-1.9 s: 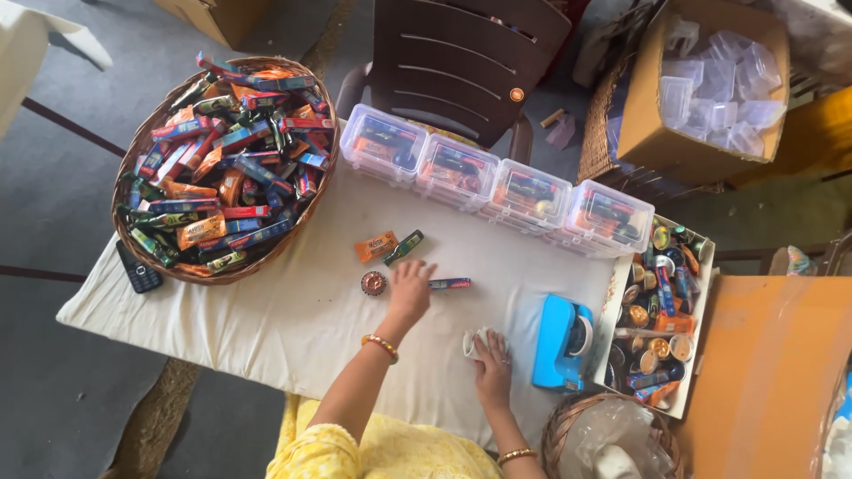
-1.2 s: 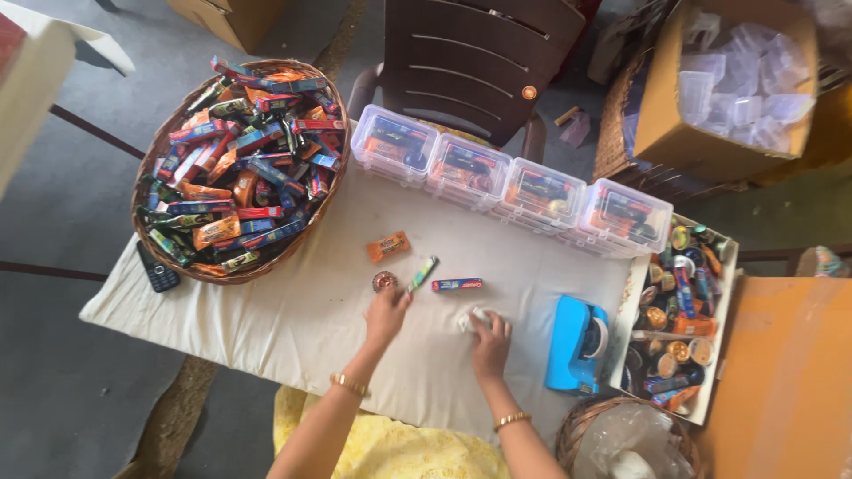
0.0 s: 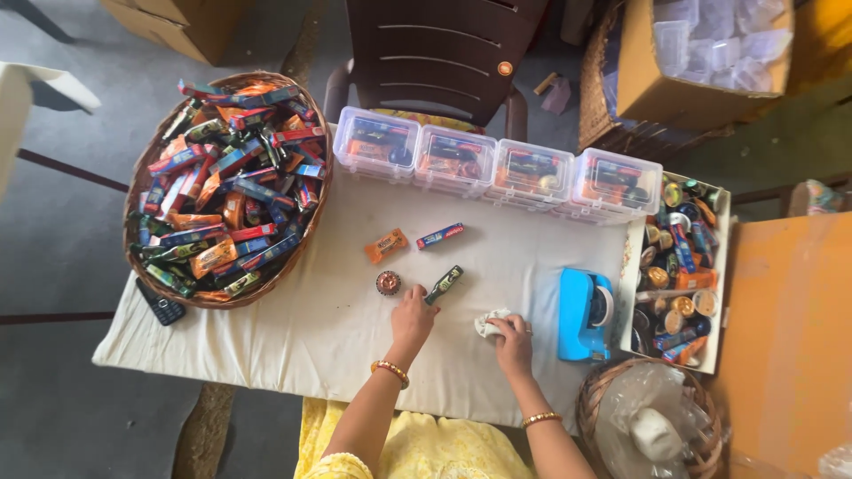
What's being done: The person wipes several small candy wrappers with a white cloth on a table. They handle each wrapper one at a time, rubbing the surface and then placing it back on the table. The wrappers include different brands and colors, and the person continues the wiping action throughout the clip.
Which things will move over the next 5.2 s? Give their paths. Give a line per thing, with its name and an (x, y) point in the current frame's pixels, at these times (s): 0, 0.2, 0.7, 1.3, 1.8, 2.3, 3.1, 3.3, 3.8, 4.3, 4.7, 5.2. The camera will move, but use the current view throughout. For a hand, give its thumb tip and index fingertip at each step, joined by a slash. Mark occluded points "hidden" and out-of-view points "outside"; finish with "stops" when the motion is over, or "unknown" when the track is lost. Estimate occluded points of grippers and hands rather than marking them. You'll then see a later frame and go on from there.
white cloth: (491, 322) (490, 329) (484, 332) (454, 281) (461, 277) (457, 285) (446, 292) (439, 295) (439, 297) (440, 295) (463, 274) (456, 274)
right hand: (498, 334)/(489, 320) (496, 340)/(489, 324) (486, 341)/(488, 326) (460, 292)/(449, 275) (463, 289)/(452, 277) (461, 296)/(451, 281) (448, 307)/(445, 286) (444, 307)/(439, 286) (440, 302)/(434, 289) (440, 306)/(435, 288) (467, 284)/(464, 266) (461, 285)/(450, 270)

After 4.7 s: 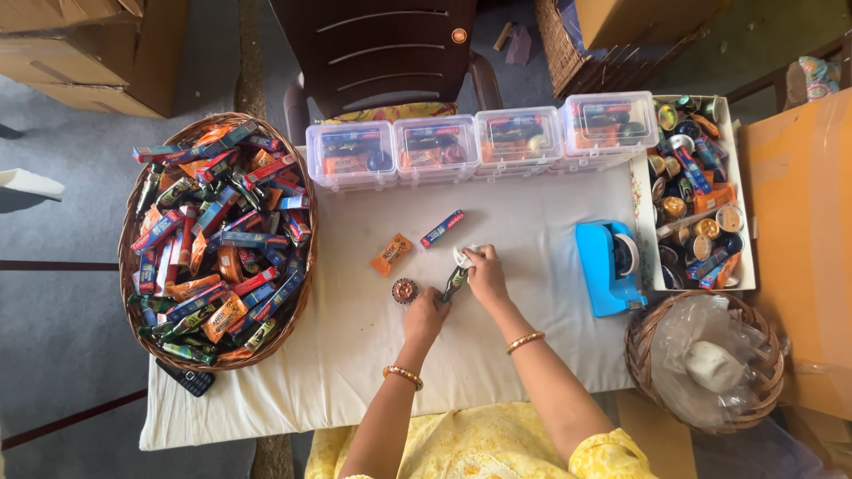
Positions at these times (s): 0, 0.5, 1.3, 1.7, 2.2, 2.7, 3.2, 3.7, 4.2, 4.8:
small dark green tube: (455, 281) (453, 283) (464, 289) (461, 290) (440, 307) (440, 309) (457, 296) (454, 299) (454, 297) (449, 305)
white cloth: (465, 257) (458, 260) (506, 297) (508, 290) (452, 292) (452, 294) (492, 279) (466, 273) (463, 275) (457, 283)
left hand: (449, 305)/(438, 297) (450, 305)/(440, 297) (447, 299)/(455, 313) (445, 313)/(437, 320) (446, 315)/(436, 310) stops
right hand: (472, 266)/(463, 249) (466, 269)/(451, 257) (514, 308)/(505, 289) (515, 303)/(504, 288) (471, 296)/(450, 284) (470, 298)/(450, 288) (495, 286)/(495, 276) (473, 287)/(460, 272) (471, 291)/(455, 277) (464, 300)/(451, 280)

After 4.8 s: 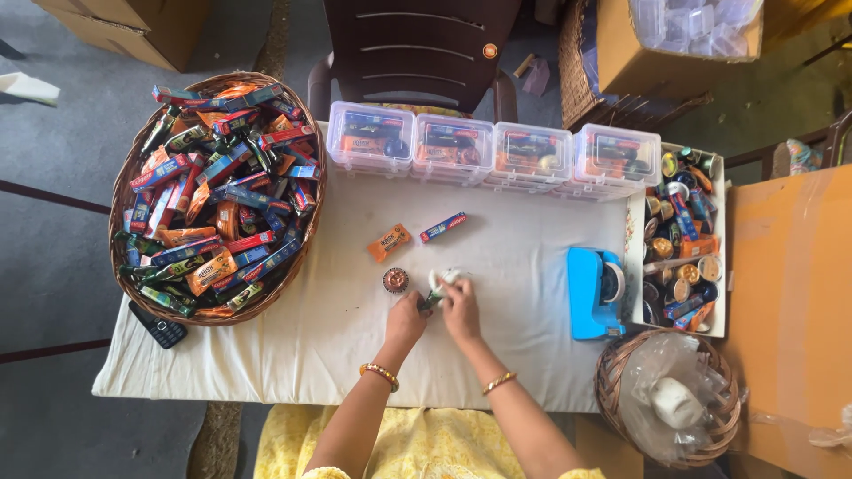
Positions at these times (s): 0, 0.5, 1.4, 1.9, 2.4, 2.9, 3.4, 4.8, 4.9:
small dark green tube: (431, 301) (446, 285) (441, 297) (438, 298) (450, 285) (453, 284) (449, 278) (453, 286) (454, 286)
white cloth: (443, 281) (431, 299) (461, 278) (445, 290) (467, 302) (452, 304) (454, 299) (428, 298) (425, 300)
left hand: (430, 311)/(421, 302) (424, 310)/(419, 302) (428, 303)/(431, 306) (427, 304)/(429, 304) (438, 302)/(434, 297) (445, 302)/(444, 301) (444, 303)/(446, 295) (434, 310)/(423, 298) (435, 313)/(424, 297)
right hand: (447, 299)/(438, 276) (434, 314)/(425, 296) (465, 297)/(454, 276) (449, 310)/(435, 288) (483, 305)/(477, 286) (453, 322)/(459, 284) (475, 304)/(474, 287) (446, 307)/(434, 289) (441, 308)/(426, 288)

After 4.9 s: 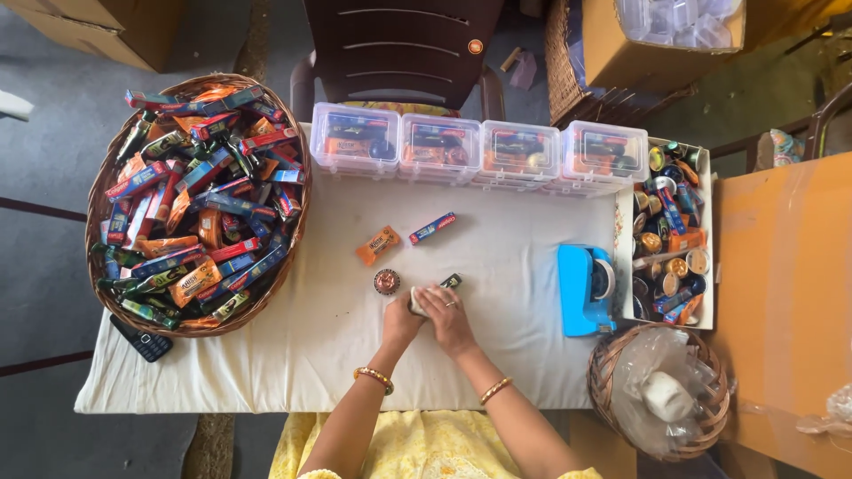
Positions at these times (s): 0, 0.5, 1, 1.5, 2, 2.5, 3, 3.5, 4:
small dark green tube: (447, 285) (433, 295) (430, 303) (436, 301) (437, 299) (435, 297) (442, 290) (449, 290) (450, 290)
white cloth: (419, 301) (431, 297) (448, 287) (455, 278) (451, 278) (451, 280) (429, 302) stops
right hand: (435, 308)/(420, 289) (443, 304)/(430, 287) (458, 294)/(446, 276) (466, 289)/(450, 270) (466, 291)/(450, 267) (464, 292)/(449, 272) (447, 313)/(428, 293) (447, 314)/(427, 296) (440, 313)/(428, 293)

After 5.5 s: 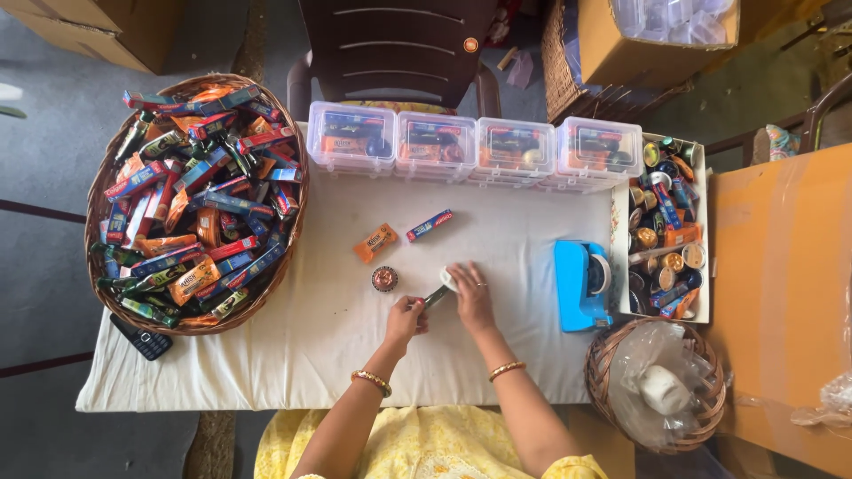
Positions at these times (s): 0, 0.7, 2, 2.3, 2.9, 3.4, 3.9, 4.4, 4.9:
white cloth: (449, 278) (443, 277) (458, 280) (454, 291) (483, 281) (454, 274) (454, 270) (478, 302) (458, 301)
left hand: (419, 303)/(423, 304) (417, 301)/(424, 307) (414, 303)/(422, 303) (435, 305)/(429, 293) (431, 302)/(425, 290) (435, 308)/(434, 295) (437, 310)/(435, 295) (442, 308)/(436, 295) (434, 304)/(435, 296)
right hand: (457, 289)/(447, 268) (454, 288)/(443, 266) (457, 292)/(455, 274) (445, 299)/(444, 286) (485, 292)/(488, 281) (456, 281)/(460, 273) (456, 276)/(462, 268) (478, 303)/(483, 297) (460, 306)/(462, 291)

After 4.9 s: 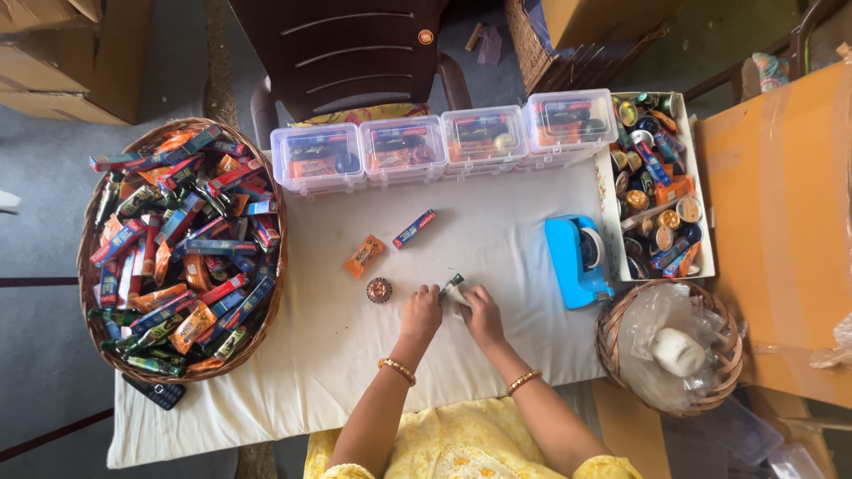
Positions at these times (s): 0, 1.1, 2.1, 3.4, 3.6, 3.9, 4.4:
small dark green tube: (450, 286) (441, 289) (436, 298) (433, 298) (436, 286) (437, 285) (434, 294)
white cloth: (457, 295) (469, 297) (444, 288) (441, 286) (466, 309) (472, 286) (443, 277)
right hand: (460, 299)/(458, 285) (470, 303)/(471, 291) (448, 296)/(444, 282) (448, 296)/(442, 281) (471, 316)/(467, 301) (471, 305)/(469, 283) (452, 293)/(445, 278)

